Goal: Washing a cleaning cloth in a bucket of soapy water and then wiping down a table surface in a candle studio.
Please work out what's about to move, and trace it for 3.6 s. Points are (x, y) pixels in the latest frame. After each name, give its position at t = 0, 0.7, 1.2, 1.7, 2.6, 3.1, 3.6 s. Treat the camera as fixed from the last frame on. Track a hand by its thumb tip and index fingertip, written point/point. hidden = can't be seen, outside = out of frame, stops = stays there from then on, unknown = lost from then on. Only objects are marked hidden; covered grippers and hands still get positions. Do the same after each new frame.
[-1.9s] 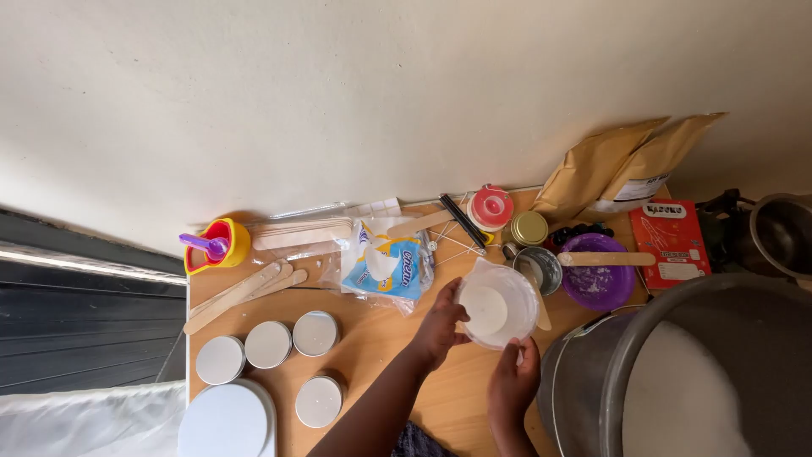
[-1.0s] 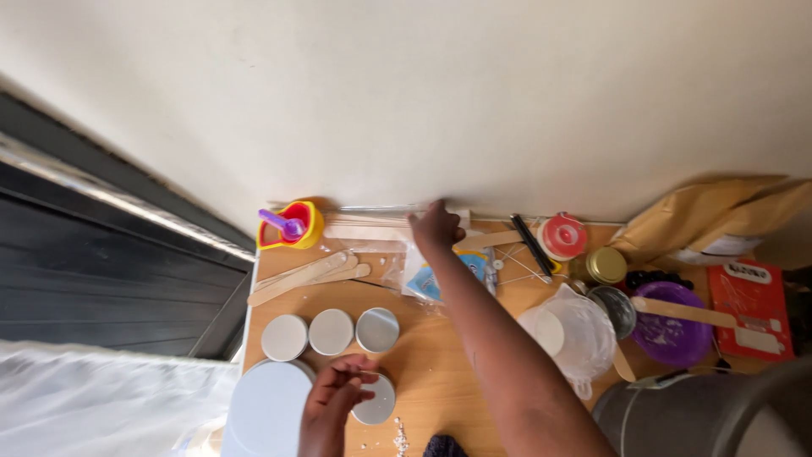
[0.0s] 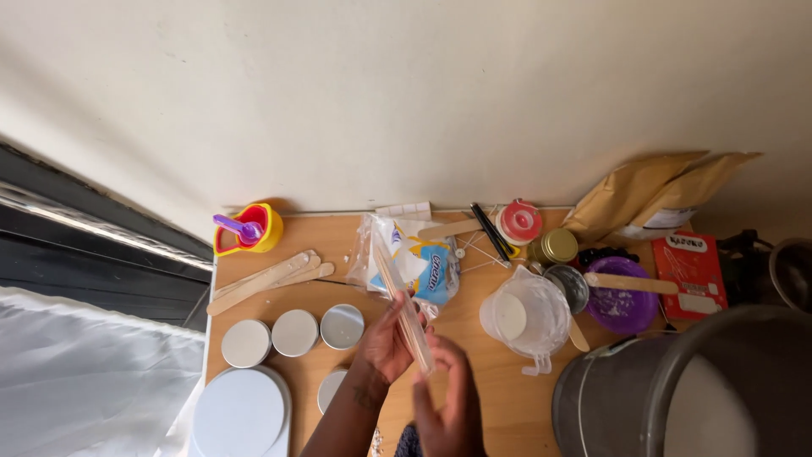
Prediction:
clear bag of wooden sticks: (403, 305) (413, 378) (395, 386) (376, 394) (496, 321) (547, 305) (546, 307)
single flat wooden stick: (450, 228) (450, 228) (442, 220) (331, 260) (324, 249) stops
left hand: (400, 295)/(411, 294) (424, 360)/(412, 360) unknown
right hand: (421, 377)/(428, 348) (446, 272)/(440, 272) (428, 227)/(436, 233) (370, 262)/(367, 264) (508, 353)/(500, 346) (538, 352)/(567, 330) (390, 306)/(398, 263)

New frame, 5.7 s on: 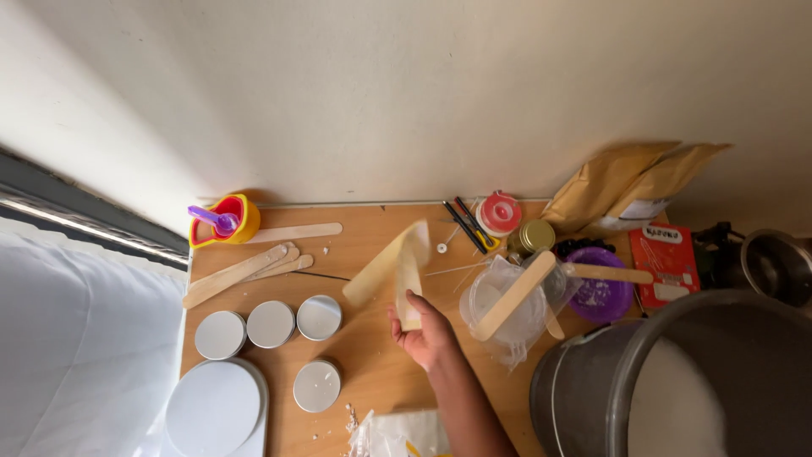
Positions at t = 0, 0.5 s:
sheet of white labels: (396, 264) (470, 280)
right hand: (405, 295)/(405, 297) (536, 428)/(536, 361)

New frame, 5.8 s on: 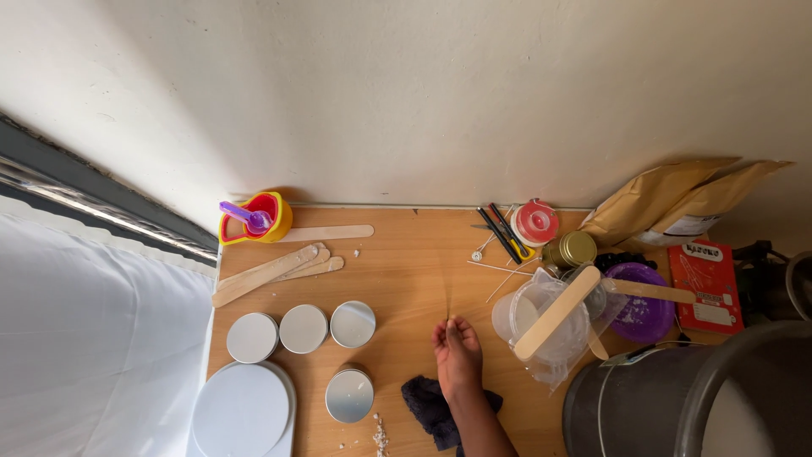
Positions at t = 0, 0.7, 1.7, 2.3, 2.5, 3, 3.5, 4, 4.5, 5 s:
blue and white tissue pack: hidden (414, 364) (527, 245) (569, 245) (577, 243) (586, 240) (445, 238) stops
sheet of white labels: hidden (321, 362) (383, 234) (439, 250) (428, 256) (425, 239) (410, 242) (391, 247) stops
thin dark stick: (448, 305) (569, 217) stops
right hand: (449, 321)/(452, 319) (480, 297)/(443, 298) (575, 268)/(591, 247) (614, 278)/(641, 260) (622, 280)/(652, 264) (627, 277)/(663, 264) (506, 232)/(513, 214) (414, 261)/(423, 244) (354, 240)/(350, 225) (266, 209)/(300, 195)

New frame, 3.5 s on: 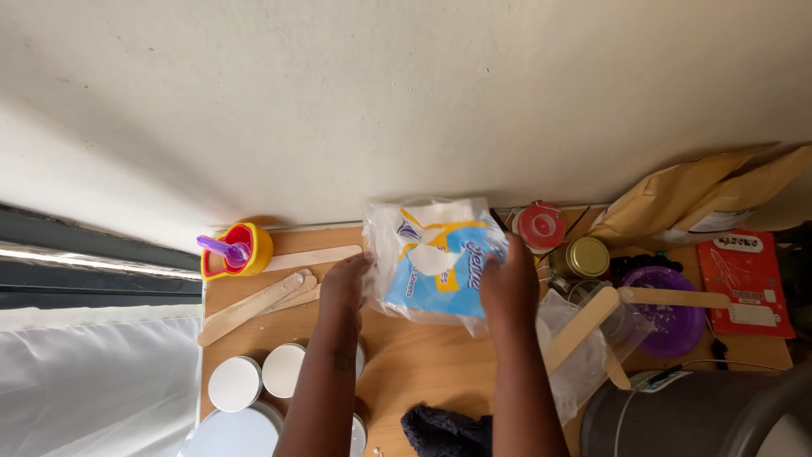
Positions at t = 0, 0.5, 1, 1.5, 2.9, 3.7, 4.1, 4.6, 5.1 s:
single flat wooden stick: (313, 256) (313, 256) (313, 256) (313, 256) (240, 249) (276, 286) hidden hidden hidden
sheet of white labels: (402, 260) (380, 269) stops
nested colorful measuring cups and spoons: (236, 251) (236, 251) (236, 251) (233, 252) (334, 254) (331, 245) stops
bunch of loose wooden sticks: (258, 305) (258, 305) (258, 305) (258, 305) (258, 305) (279, 289) (264, 281) (176, 307) (161, 401)
dark cleaning cloth: (447, 432) (447, 432) (447, 432) (447, 432) (447, 432) (447, 432) (459, 426) (444, 393) (437, 398)
jar with silver lid: (359, 361) (359, 361) (359, 361) (359, 361) (359, 361) (359, 361) (359, 361) (359, 361) (330, 370)
left hand: (376, 260)/(372, 260) (274, 294)/(271, 276) (227, 332)/(221, 303) (253, 313)/(258, 292) (226, 266)/(226, 261) (266, 308)/(259, 293) (245, 310)/(244, 304) (217, 317)/(186, 344) (221, 396)/(199, 425)
right hand: (495, 256)/(504, 233) (402, 286)/(412, 266) (341, 263)/(336, 247) (234, 248)/(276, 224) (359, 261)/(373, 248) (407, 313)/(409, 301) (422, 434)/(433, 397) (424, 383)/(441, 363) (324, 393)/(326, 347)

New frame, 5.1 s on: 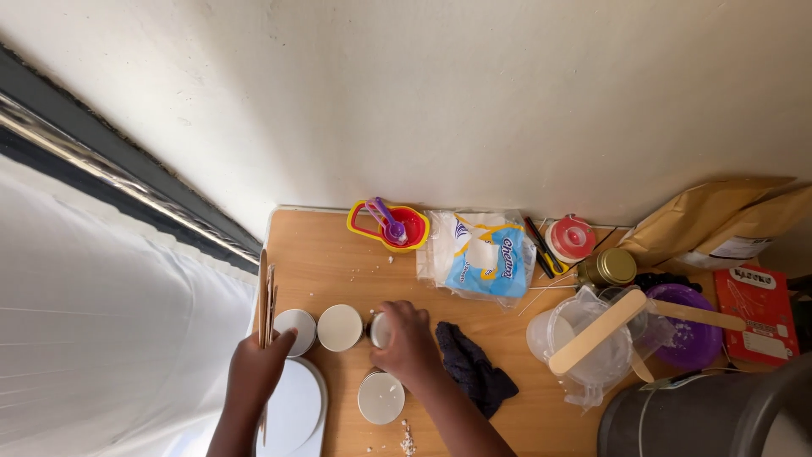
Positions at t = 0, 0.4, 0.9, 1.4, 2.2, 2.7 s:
bunch of loose wooden sticks: (266, 311) (253, 329) (271, 315) (301, 298) (450, 412) (401, 367)
jar with silver lid: (294, 331) (294, 331) (296, 328) (306, 327) outside outside
jar with silver lid: (339, 328) (339, 328) (337, 327) (533, 436) (546, 422) (546, 422)
jar with silver lid: (384, 330) (497, 327) (509, 324) stops
left hand: (294, 333)/(273, 354) (285, 341)/(289, 348) (308, 330)/(285, 337) (321, 340)/(290, 325) outside/(449, 443) (414, 414)/(374, 360)
right hand: (375, 350)/(381, 309) (482, 336)/(503, 305) (327, 349)/(330, 308) (511, 444)/(537, 408) outside/(501, 445) (458, 424)/(472, 397)

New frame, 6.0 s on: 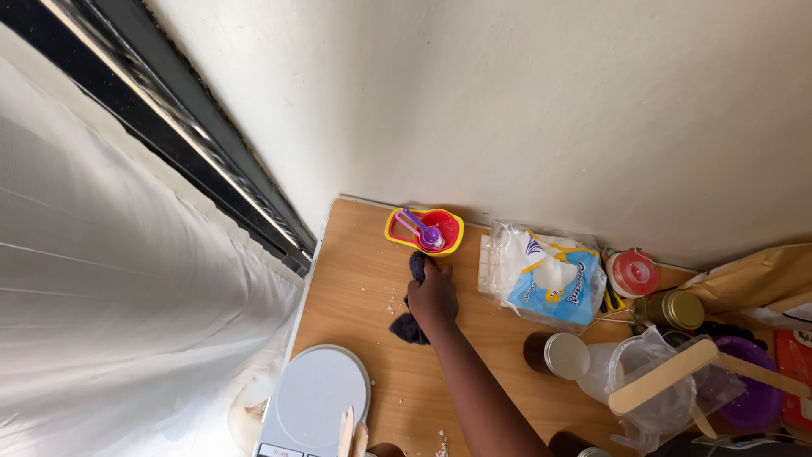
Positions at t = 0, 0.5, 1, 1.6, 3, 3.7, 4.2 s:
bunch of loose wooden sticks: hidden hidden (370, 440) (363, 441) (365, 219) (355, 418) (339, 378)
dark cleaning cloth: (414, 305) (389, 300) (368, 262) (425, 301) (423, 320) (443, 444) (443, 444)
jar with silver lid: (562, 354) (562, 354) (562, 354) (562, 354) (562, 354) (562, 354) (445, 323)
jar with silver lid: hidden hidden (395, 452) outside (378, 228) stops
right hand: (417, 282)/(425, 262) (385, 285)/(387, 259) (359, 244)/(360, 229) (428, 286)/(399, 272) (425, 305)/(400, 290) (521, 364)/(547, 316) (430, 334)/(443, 297)

